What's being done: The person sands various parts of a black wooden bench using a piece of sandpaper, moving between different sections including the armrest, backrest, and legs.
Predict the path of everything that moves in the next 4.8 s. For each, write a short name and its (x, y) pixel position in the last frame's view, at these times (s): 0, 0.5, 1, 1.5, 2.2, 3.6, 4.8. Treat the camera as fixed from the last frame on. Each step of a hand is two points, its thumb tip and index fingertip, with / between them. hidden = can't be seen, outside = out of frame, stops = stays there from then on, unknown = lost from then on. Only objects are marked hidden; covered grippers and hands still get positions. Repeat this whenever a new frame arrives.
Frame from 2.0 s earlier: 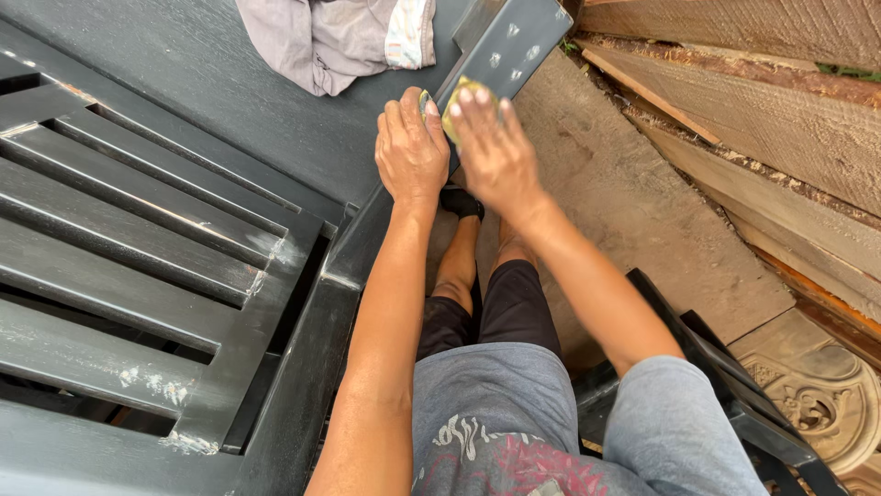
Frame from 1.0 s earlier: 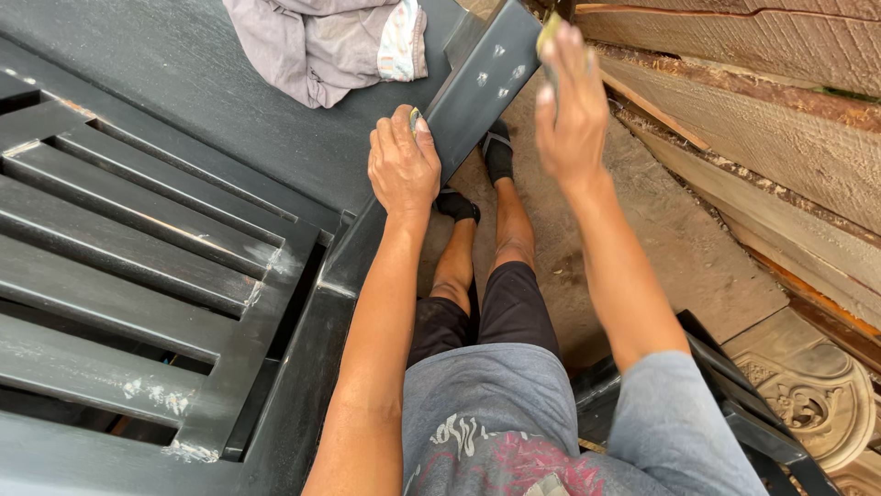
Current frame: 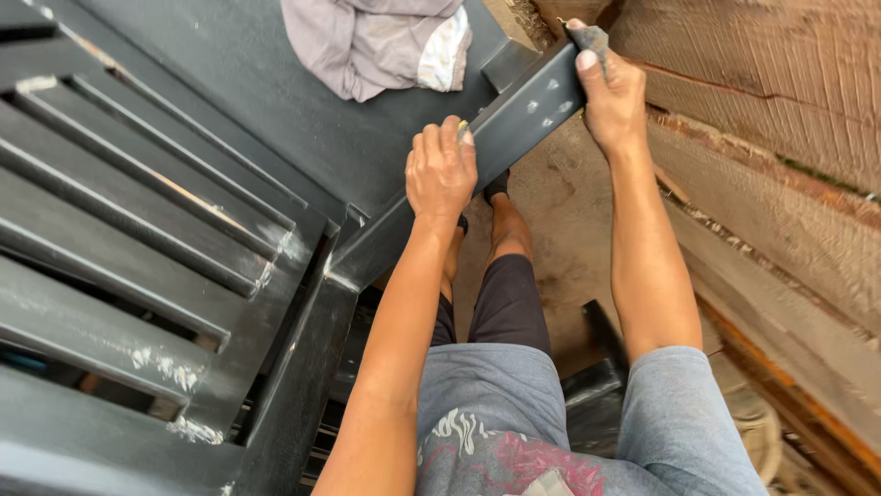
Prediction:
yellow-backed dark sandpaper sheet: (589, 41) (473, 120) (376, 210) (328, 270) (321, 269) (388, 212) (393, 315)
small worn gray sandpaper piece: (463, 131) (442, 134) (380, 283) (375, 269) (371, 278) (371, 281) (386, 337)
left hand: (467, 136)/(453, 119) (452, 147)/(427, 132) (394, 275)/(365, 286) (374, 276)/(372, 273) (376, 276)/(366, 286) (377, 272)/(369, 285) (392, 333)/(399, 329)
right hand: (589, 65)/(583, 42) (493, 123)/(488, 102) (391, 214)/(399, 194) (345, 268)/(329, 259) (330, 270)/(318, 265) (394, 222)/(378, 208) (388, 323)/(388, 315)

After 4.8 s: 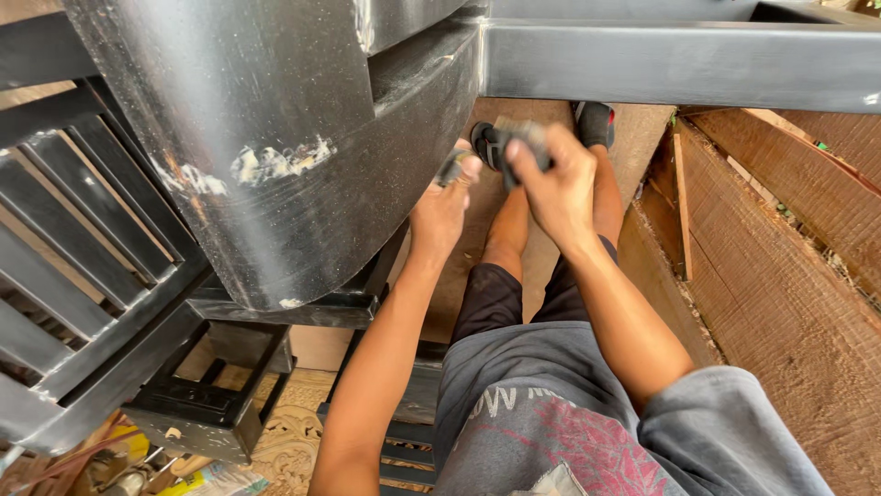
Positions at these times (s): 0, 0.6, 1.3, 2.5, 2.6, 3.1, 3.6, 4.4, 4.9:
yellow-backed dark sandpaper sheet: (523, 143) (485, 75) (492, 50) (458, 39) (447, 19) (436, 56) outside (351, 62) outside
small worn gray sandpaper piece: (452, 167) hidden hidden hidden hidden hidden (501, 183) (20, 194) outside
left hand: (471, 167)/(468, 172) (452, 165)/(428, 155) (454, 164)/(429, 153) (476, 126)/(471, 98) (468, 125)/(466, 97) (459, 127)/(444, 102) (503, 180)/(487, 166) outside outside
right hand: (508, 147)/(513, 139) (484, 67)/(486, 47) (484, 58)/(488, 41) (468, 81)/(448, 42) (466, 81)/(445, 43) (455, 122)/(436, 75) (529, 0)/outside (365, 142)/outside (390, 118)/outside

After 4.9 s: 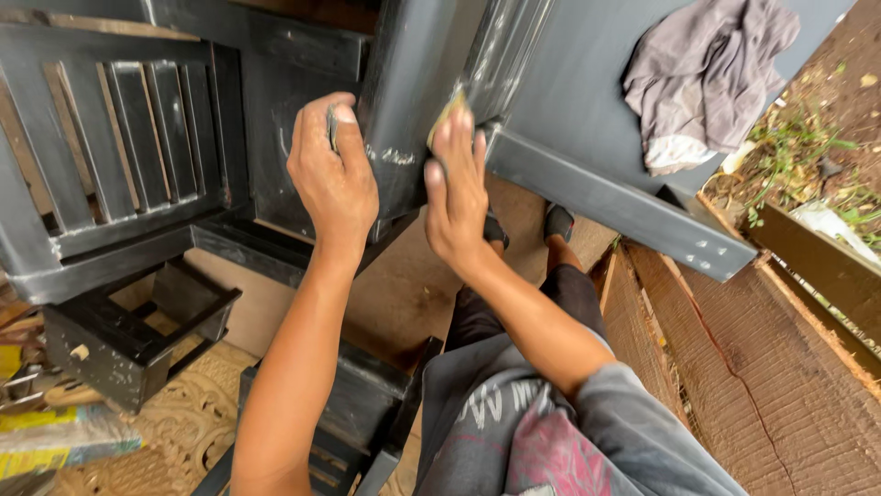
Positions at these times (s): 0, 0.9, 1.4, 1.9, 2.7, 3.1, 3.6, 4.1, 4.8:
yellow-backed dark sandpaper sheet: (449, 117) (448, 128) (445, 87) (404, 214) (535, 312) (483, 218) (434, 154) (416, 151) (465, 159)
small worn gray sandpaper piece: (333, 128) (327, 140) (327, 131) (328, 121) (324, 215) (339, 234) (352, 239) (343, 233) (352, 242)
left hand: (340, 107)/(345, 97) (332, 111)/(338, 103) (333, 116)/(335, 110) (330, 111)/(331, 101) (332, 209)/(320, 186) (356, 232)/(322, 198) (386, 232)/(322, 200) (382, 223)/(322, 195) (386, 233)/(326, 204)
right hand: (445, 160)/(453, 115) (430, 160)/(445, 111) (416, 164)/(431, 114) (417, 246)/(409, 210) (535, 327)/(538, 291) (482, 245)/(487, 197) (443, 191)/(425, 158) (428, 191)/(416, 160) (472, 189)/(454, 157)

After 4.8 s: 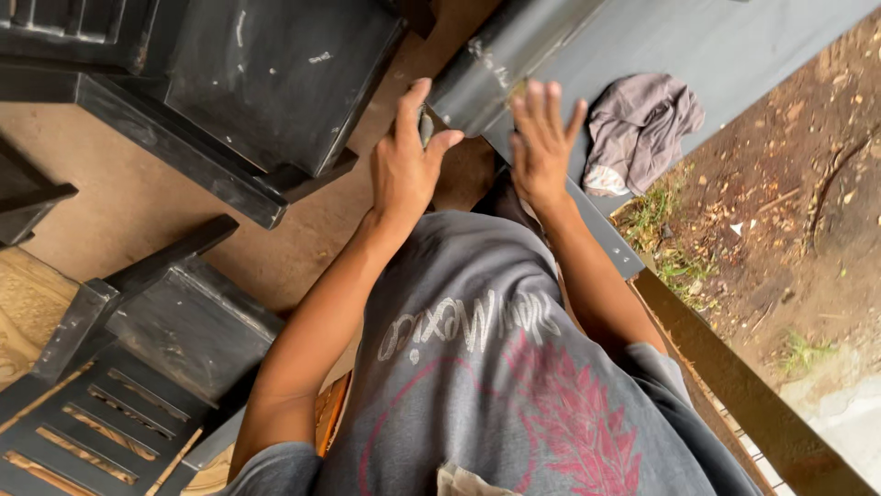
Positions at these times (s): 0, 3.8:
yellow-backed dark sandpaper sheet: (522, 99) (662, 109)
small worn gray sandpaper piece: (425, 128) (464, 161)
left hand: (459, 131)/(420, 81) (458, 167)/(471, 165)
right hand: (512, 129)/(518, 92) (593, 90)/(612, 68)

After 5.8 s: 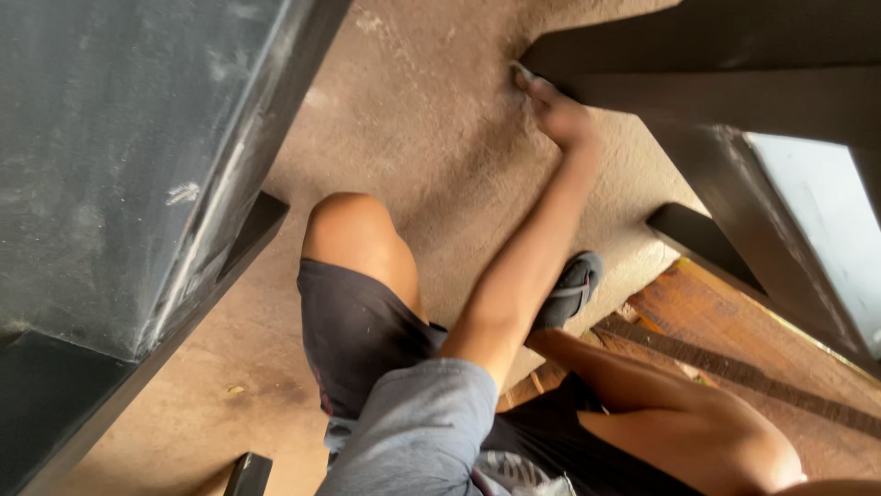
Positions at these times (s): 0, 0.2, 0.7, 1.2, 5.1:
small worn gray sandpaper piece: (522, 74) (539, 70) outside (678, 163) hidden
left hand: (556, 71)/(545, 57) (547, 76)/(538, 67) outside (635, 191)/(647, 159) unknown

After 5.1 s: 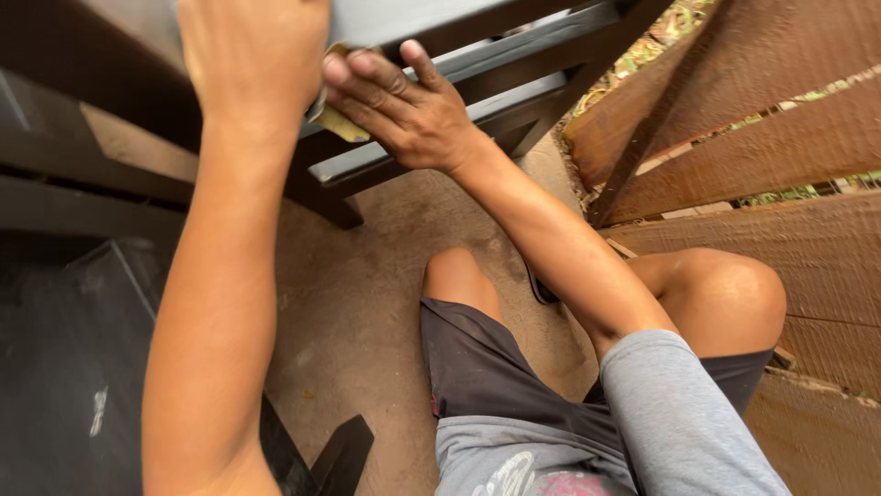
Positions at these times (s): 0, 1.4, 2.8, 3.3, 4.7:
yellow-backed dark sandpaper sheet: (339, 113) (426, 216) (631, 23) (684, 25) outside
right hand: (395, 94)/(356, 78) (442, 218)/(424, 214) (633, 31)/outside (667, 26)/outside outside

